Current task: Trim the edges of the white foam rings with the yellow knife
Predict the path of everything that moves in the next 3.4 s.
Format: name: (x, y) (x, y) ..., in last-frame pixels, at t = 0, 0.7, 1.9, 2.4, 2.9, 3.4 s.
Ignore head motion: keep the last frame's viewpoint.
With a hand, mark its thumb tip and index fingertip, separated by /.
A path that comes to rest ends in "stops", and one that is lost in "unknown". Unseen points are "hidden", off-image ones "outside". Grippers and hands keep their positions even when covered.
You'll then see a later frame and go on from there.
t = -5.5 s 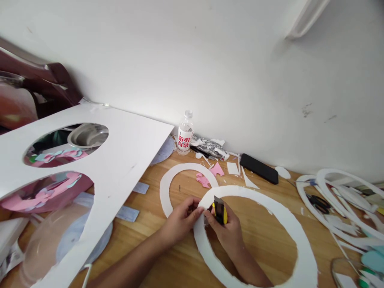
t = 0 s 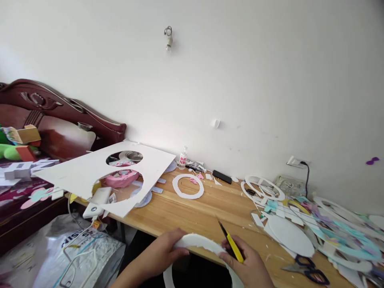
large rough-edged white foam ring: (202, 270) (194, 264) outside (212, 279) outside outside
yellow and black utility knife: hidden (242, 278) (202, 264) (203, 267) (208, 273) (208, 281)
left hand: (187, 251)/(190, 245) (175, 220)/(173, 230) (190, 245)/(190, 248) (193, 251)/(188, 259) (197, 259)/(192, 267) (196, 264)/(194, 270)

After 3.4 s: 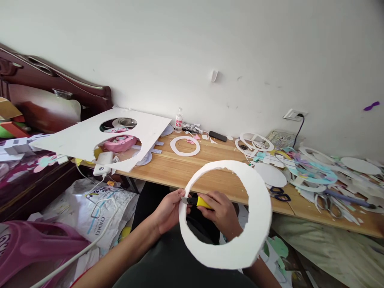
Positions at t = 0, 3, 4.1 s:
large rough-edged white foam ring: (225, 214) (224, 228) (234, 233)
yellow and black utility knife: (199, 202) (194, 201) (198, 210)
left hand: (189, 192)/(187, 196) (180, 187)/(180, 200) (183, 188)/(183, 203)
right hand: (200, 205)/(198, 196) (193, 205)/(194, 198) (197, 211)/(195, 217)

